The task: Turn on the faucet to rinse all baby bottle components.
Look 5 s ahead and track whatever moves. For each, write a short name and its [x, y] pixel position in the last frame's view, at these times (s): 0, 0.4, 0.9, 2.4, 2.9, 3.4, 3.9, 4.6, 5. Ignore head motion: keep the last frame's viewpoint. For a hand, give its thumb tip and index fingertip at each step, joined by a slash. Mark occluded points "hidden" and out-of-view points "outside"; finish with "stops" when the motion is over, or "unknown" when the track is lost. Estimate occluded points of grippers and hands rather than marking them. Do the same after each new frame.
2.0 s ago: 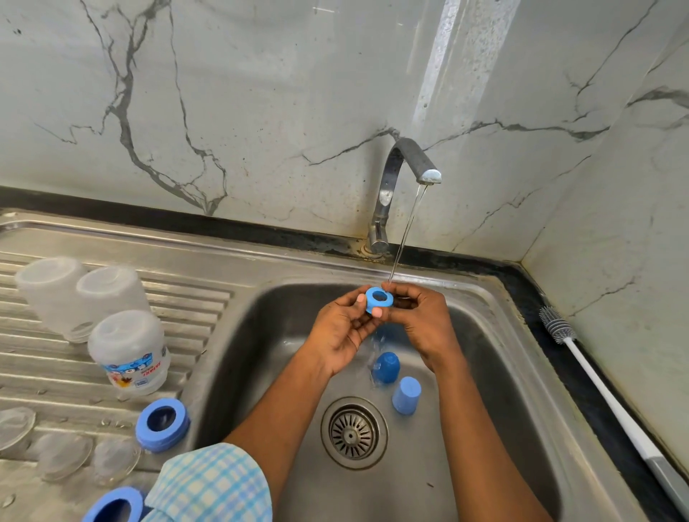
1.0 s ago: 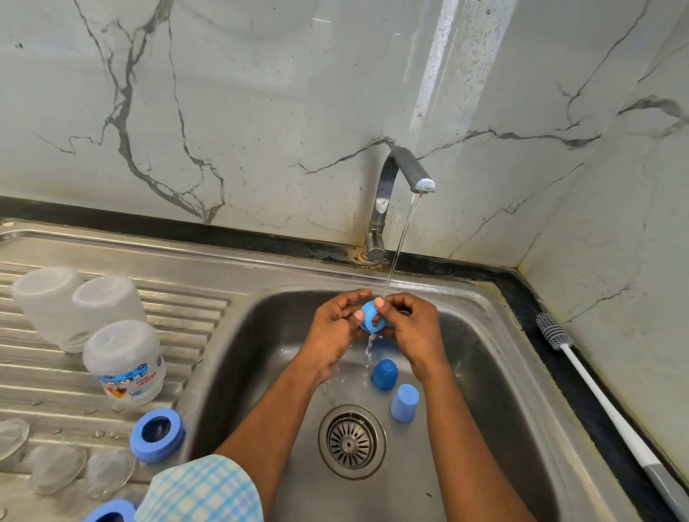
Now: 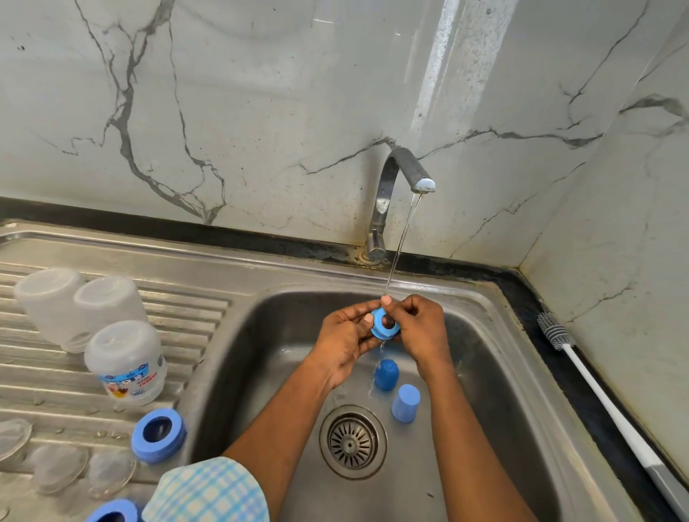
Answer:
turquoise bottle collar ring: [384, 323] [381, 319] [382, 322] [417, 318] [425, 333] [406, 352] [304, 411] [192, 507] [185, 497]
left hand: [374, 319]/[384, 306] [368, 310]/[373, 299] [364, 319]/[374, 304] [349, 371]/[350, 336] [350, 375]/[350, 342] [348, 378]/[346, 351] [263, 460]/[278, 439] [143, 461]/[162, 439] [293, 405]/[300, 389]
right hand: [386, 297]/[390, 312] [388, 306]/[374, 311] [396, 301]/[372, 321] [401, 343]/[433, 318] [406, 355]/[430, 342] [386, 377]/[417, 351] [283, 473]/[295, 412] outside/[165, 490] [324, 436]/[327, 388]

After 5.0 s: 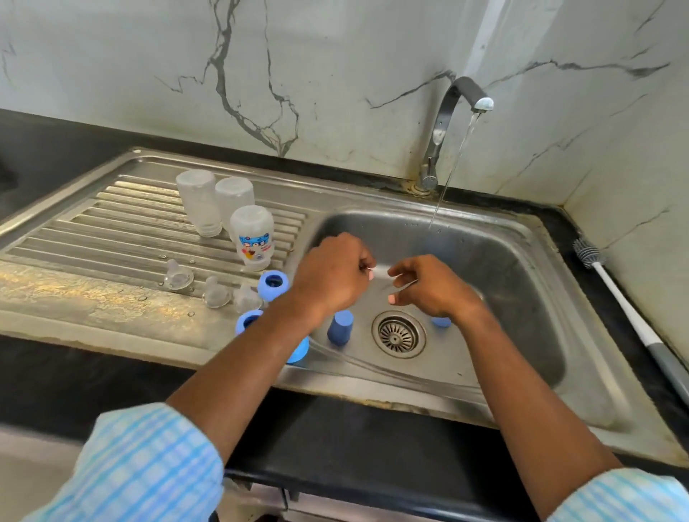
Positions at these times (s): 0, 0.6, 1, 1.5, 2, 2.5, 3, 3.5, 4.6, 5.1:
light blue bottle cap: [441, 321] [444, 309] [433, 265] [425, 240] [430, 239] [428, 243] [433, 228] [431, 224] [439, 227] [438, 229]
left hand: [369, 271]/[374, 264] [407, 296]/[406, 292] [418, 279]/[407, 264] [434, 246]/[413, 225] [437, 247]/[417, 197] [423, 237]/[405, 231] [432, 233]/[431, 238] [423, 223]/[426, 234] [433, 236]/[427, 226] [434, 243]/[426, 224]
right hand: [388, 301]/[389, 274] [446, 313]/[446, 295] [435, 262]/[444, 252] [441, 239]/[432, 240] [431, 228]/[430, 240] [433, 236]/[432, 223] [435, 217]/[434, 220] [429, 218]/[433, 219] [443, 216]/[450, 217] [459, 211]/[455, 214]

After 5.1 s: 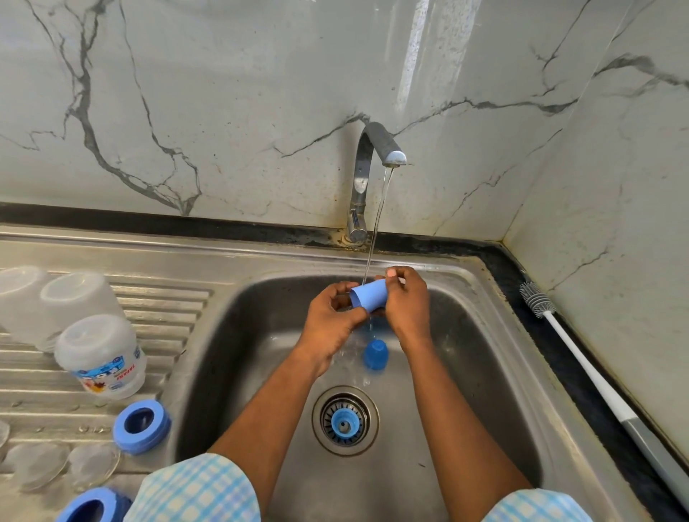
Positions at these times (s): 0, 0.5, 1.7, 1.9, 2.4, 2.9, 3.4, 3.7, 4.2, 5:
turquoise bottle collar ring: [344, 423] [344, 423] [344, 423] [344, 423] [344, 423] [344, 423] [344, 423] [344, 423] [334, 422] [360, 332]
light blue bottle cap: [369, 295] [356, 287] [354, 308] [358, 307] [389, 303] [450, 283] [406, 327] [335, 332] [313, 318] [307, 319]
left hand: [367, 313]/[357, 288] [342, 284]/[369, 310] [356, 313]/[338, 284] [365, 311]/[344, 275] [367, 308]/[361, 294] [339, 331]/[337, 299] [375, 372]/[365, 320] [349, 351]/[331, 309] [322, 333]/[302, 296] [322, 330]/[296, 298]
right hand: [392, 270]/[388, 272] [371, 273]/[370, 274] [366, 313]/[364, 300] [354, 332]/[352, 317] [383, 310]/[395, 278] [434, 302]/[454, 287] [397, 326]/[412, 313] [351, 333]/[354, 326] [335, 431]/[341, 407] [371, 321]/[347, 335]

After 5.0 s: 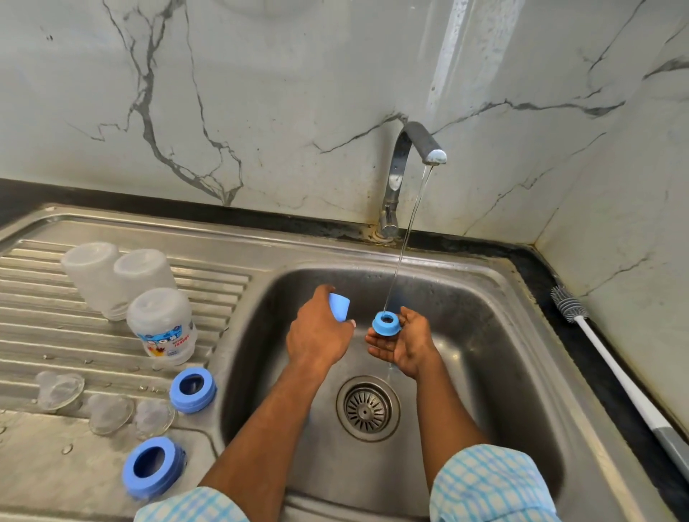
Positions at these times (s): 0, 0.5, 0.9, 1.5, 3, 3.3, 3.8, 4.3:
turquoise bottle collar ring: [386, 323] [376, 324] [378, 323] [404, 326] [286, 371] [102, 438] [113, 446] [105, 444]
light blue bottle cap: [338, 307] [338, 308] [338, 307] [347, 313] [137, 393] outside [1, 464] outside
left hand: [353, 318]/[329, 287] [352, 320]/[329, 287] [351, 322]/[328, 288] [360, 332]/[340, 297] [168, 406]/[144, 352] outside [4, 507]/[1, 418] [284, 338]/[296, 320]
right hand: [398, 314]/[373, 326] [369, 317]/[370, 313] [377, 335]/[372, 314] [393, 336]/[402, 310] [270, 412]/[285, 352] [58, 493]/[82, 441] [88, 481]/[89, 434] [323, 348]/[335, 331]

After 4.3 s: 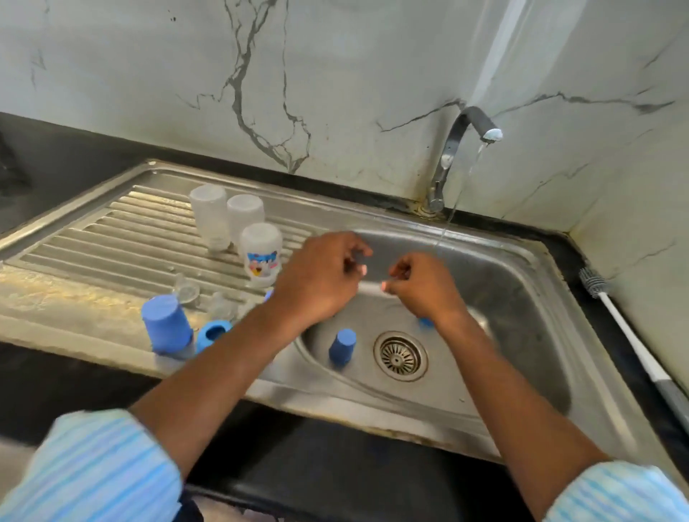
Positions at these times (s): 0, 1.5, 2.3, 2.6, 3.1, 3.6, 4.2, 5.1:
light blue bottle cap: [342, 347] [438, 256] [439, 250] [432, 248] [434, 249] [427, 253] [430, 256] [437, 262]
left hand: [359, 265]/[369, 253] [434, 264]/[433, 253] [435, 250]/[433, 254] [417, 242]/[428, 263] [422, 240]/[425, 256] [414, 256]/[420, 251] [432, 268]/[414, 220] [422, 271]/[429, 286]
right hand: [379, 288]/[389, 277] [440, 242]/[439, 254] [446, 239]/[443, 241] [455, 235]/[446, 240] [452, 235]/[443, 243] [444, 245]/[443, 246] [423, 275]/[422, 255] [432, 265]/[438, 248]

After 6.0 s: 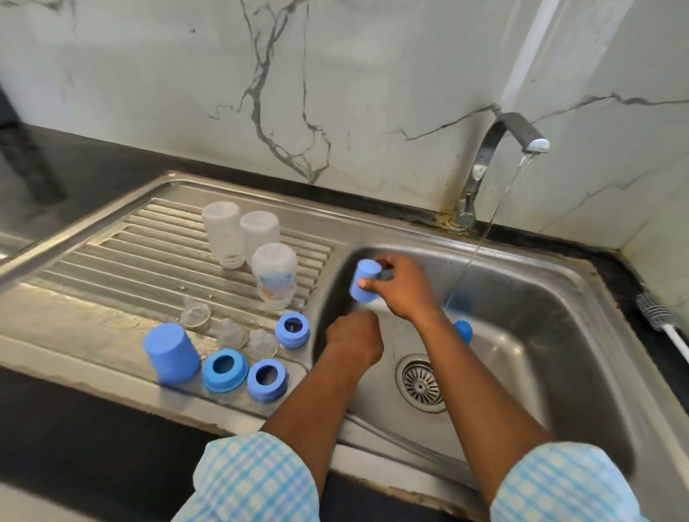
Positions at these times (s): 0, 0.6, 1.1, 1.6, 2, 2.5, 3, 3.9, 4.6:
light blue bottle cap: [366, 280] [292, 242] [293, 250] stops
dark blue domed bottle cap: [463, 332] [463, 332] [463, 332] [450, 332] [460, 309] [452, 282] [457, 288] [469, 271] [469, 271]
right hand: [361, 286]/[371, 265] [297, 246]/[296, 222] [366, 279]/[363, 265] [449, 344]/[450, 321] [461, 309]/[467, 293] [469, 278]/[463, 283] [464, 281]/[465, 275] [457, 271]/[468, 255] [463, 254]/[461, 261]

